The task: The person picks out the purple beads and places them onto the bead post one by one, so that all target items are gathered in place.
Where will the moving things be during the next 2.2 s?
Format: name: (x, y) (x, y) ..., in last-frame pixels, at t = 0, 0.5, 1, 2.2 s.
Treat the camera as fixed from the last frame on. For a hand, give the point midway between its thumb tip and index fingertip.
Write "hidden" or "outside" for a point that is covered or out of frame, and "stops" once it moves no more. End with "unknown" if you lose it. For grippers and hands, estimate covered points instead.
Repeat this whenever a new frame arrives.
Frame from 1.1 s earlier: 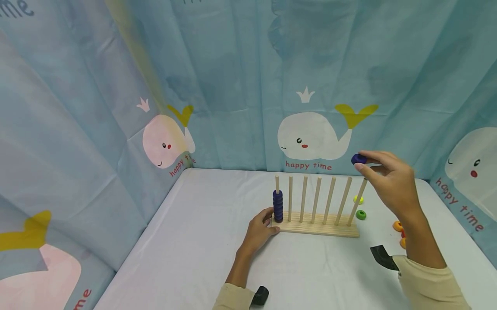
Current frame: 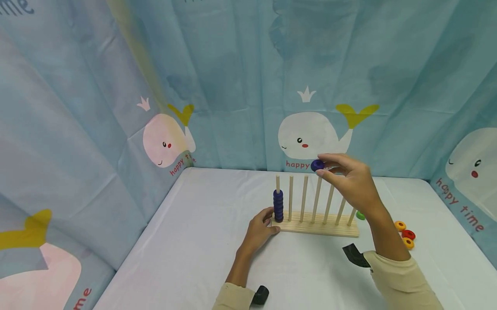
purple bead: (318, 165) (300, 170) (289, 173) hidden
right hand: (315, 166) (298, 171) (285, 174) unknown

